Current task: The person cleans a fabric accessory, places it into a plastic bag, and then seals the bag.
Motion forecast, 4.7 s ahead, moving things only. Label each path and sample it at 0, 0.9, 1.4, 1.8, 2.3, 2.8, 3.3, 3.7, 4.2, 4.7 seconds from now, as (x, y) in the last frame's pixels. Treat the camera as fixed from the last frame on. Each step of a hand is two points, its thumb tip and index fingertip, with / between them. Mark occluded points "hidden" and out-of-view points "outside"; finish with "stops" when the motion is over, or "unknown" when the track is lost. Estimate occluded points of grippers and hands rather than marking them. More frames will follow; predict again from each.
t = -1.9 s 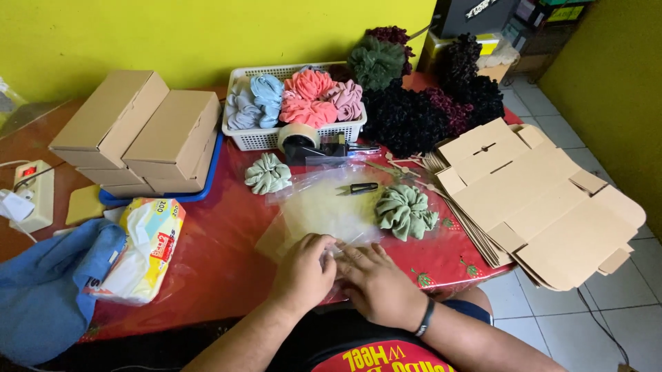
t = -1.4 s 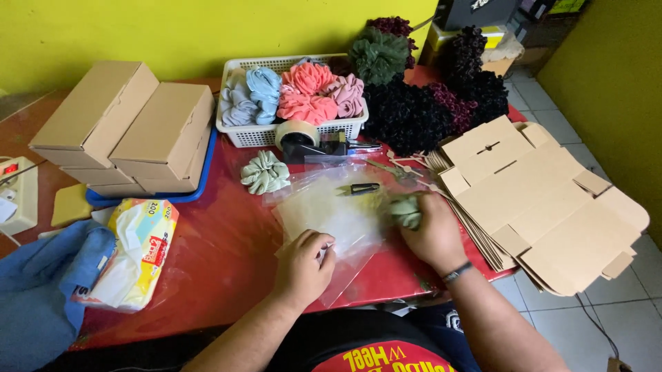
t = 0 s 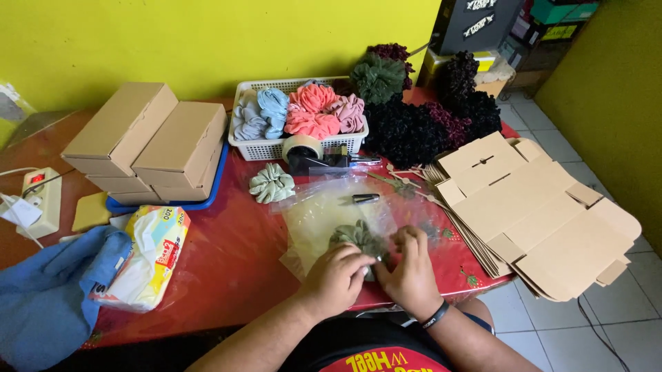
sage green scrunchie: (358, 242) (353, 243) (384, 251) (351, 231) (335, 220) (333, 214) (340, 209) (331, 212) (330, 209) (337, 209)
clear plastic bag: (367, 253) (356, 241) (374, 235) (351, 219) (335, 209) (334, 205) (338, 201) (333, 203) (330, 200) (336, 202)
left hand: (363, 267)/(373, 258) (324, 248)/(326, 241) (349, 314)/(339, 214) (345, 225)/(341, 222) (328, 197)/(327, 196) (316, 201)/(326, 199) (318, 193)/(324, 192) (310, 192)/(320, 194) (302, 190)/(315, 194) (301, 188)/(304, 188)
right hand: (377, 259)/(391, 240) (386, 244)/(392, 241) (384, 192)/(384, 195) (390, 179)/(389, 156) (348, 203)/(348, 199) (366, 178)/(368, 183) (360, 180)/(361, 185) (380, 173)/(373, 154) (360, 187)/(358, 171) (360, 181)/(362, 181)

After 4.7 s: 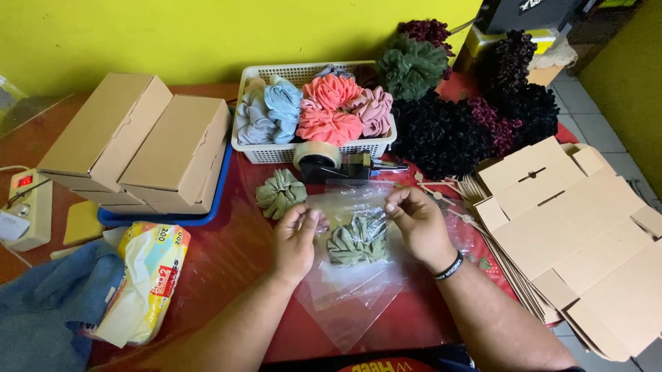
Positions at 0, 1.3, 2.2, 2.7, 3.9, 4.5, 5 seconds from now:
sage green scrunchie: (357, 241) (357, 262) (365, 318) outside (373, 312) (370, 290) (370, 291)
clear plastic bag: (356, 229) (355, 249) (367, 298) (374, 352) (372, 298) (367, 275) (368, 279)
left hand: (315, 212)/(318, 210) (327, 218)/(309, 187) (368, 280)/(363, 247) (346, 334)/(344, 330) (339, 276)/(336, 267) (336, 252)/(334, 242) (336, 253)/(339, 240)
right hand: (385, 205)/(387, 205) (366, 223)/(367, 211) (391, 279)/(387, 278) (405, 320)/(400, 325) (399, 270)/(396, 264) (390, 242)/(390, 230) (394, 246)/(384, 237)

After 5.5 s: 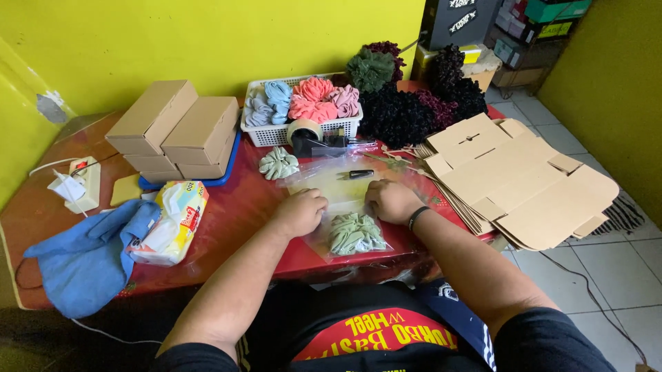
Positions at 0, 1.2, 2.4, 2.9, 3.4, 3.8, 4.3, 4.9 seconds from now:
sage green scrunchie: (356, 234) (340, 245) (341, 249) (367, 246) stops
clear plastic bag: (354, 223) (351, 217) (345, 243) (367, 242) (369, 233) (367, 230) (369, 237) (370, 241)
left hand: (321, 210)/(323, 212) (329, 202)/(335, 204) (356, 222)/(358, 208) (357, 251)/(359, 223) (375, 265)/(366, 230) (370, 271)/(364, 234) stops
right hand: (372, 203)/(372, 206) (339, 258)/(331, 233) (338, 254)/(337, 232) (363, 218)/(352, 216) (349, 208)/(341, 193) (348, 196)/(344, 195) (348, 204)/(344, 204) (350, 206)/(345, 205)

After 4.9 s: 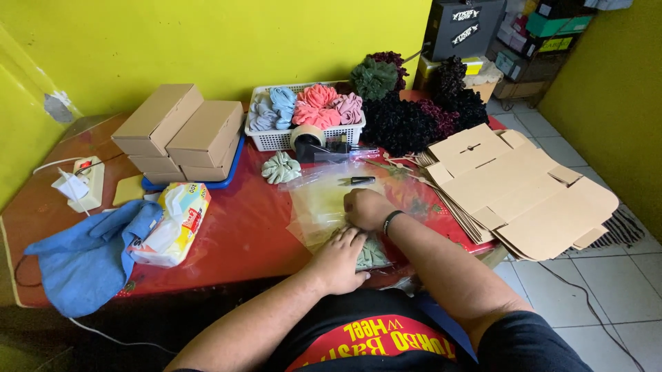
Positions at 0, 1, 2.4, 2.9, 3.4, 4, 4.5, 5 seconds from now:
sage green scrunchie: (371, 253) (371, 253) (358, 246) (358, 246) (353, 253) (352, 253) (359, 260) (358, 262)
clear plastic bag: (370, 247) (370, 249) (357, 244) (357, 243) (354, 250) (353, 250) (359, 258) (358, 258)
left hand: (368, 280)/(364, 238) (368, 279)/(365, 238) (366, 256)/(345, 230) (366, 257)/(343, 231) (354, 225)/(350, 223) (348, 223)/(348, 226) (354, 228)/(352, 226) (350, 236)/(348, 231)
right hand: (351, 212)/(346, 211) (351, 222)/(345, 223) (367, 237)/(369, 236) (367, 244)/(363, 227) (368, 245)/(364, 228) (369, 244)/(365, 228) (377, 223)/(371, 202) (372, 233)/(370, 231)

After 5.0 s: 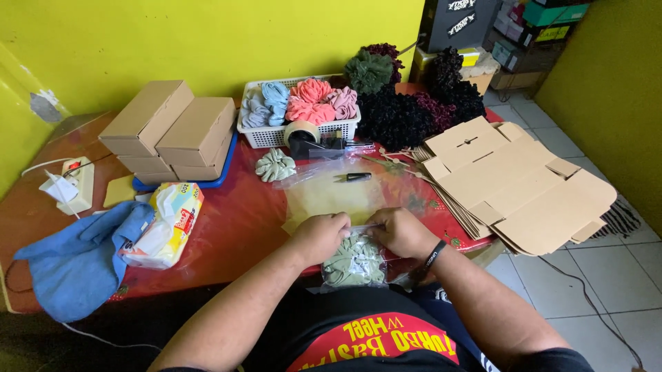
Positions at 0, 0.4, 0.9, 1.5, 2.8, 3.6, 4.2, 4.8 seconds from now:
left hand: (345, 234)/(344, 230) (337, 237)/(339, 236) (326, 236)/(330, 238) (327, 233)/(333, 230) (332, 240)/(338, 231) (330, 244)/(332, 242) (327, 241)/(328, 239) (349, 252)/(352, 250)
right hand: (368, 230)/(366, 228) (361, 234)/(358, 234) (362, 233)/(363, 232) (366, 228)/(362, 226) (367, 232)/(364, 226) (371, 236)/(369, 232) (370, 247)/(371, 242) (367, 249)/(367, 248)

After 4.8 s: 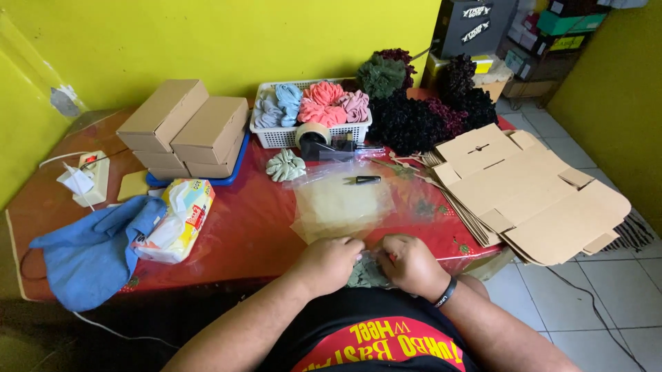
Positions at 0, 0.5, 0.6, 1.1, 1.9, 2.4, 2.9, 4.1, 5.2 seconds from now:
sage green scrunchie: (367, 272) (364, 270) (363, 270) (355, 272) (355, 254) (348, 217) (349, 214) (350, 221) (348, 224)
clear plastic bag: (367, 269) (364, 266) (363, 266) (355, 269) (356, 253) (348, 215) (349, 212) (350, 219) (349, 221)
left hand: (357, 255)/(359, 253) (347, 250)/(358, 246) (348, 249)/(352, 248) (346, 249)/(348, 251) (334, 228)/(332, 232) (340, 191)/(341, 191) (336, 189)/(338, 191) (343, 197)/(345, 200) (343, 200)/(345, 202)
right hand: (375, 253)/(375, 252) (371, 252)/(370, 246) (372, 251)/(369, 246) (361, 250)/(360, 247) (375, 227)/(375, 231) (361, 191)/(360, 196) (352, 186)/(354, 190) (349, 135)/(347, 133) (345, 134)/(347, 134)

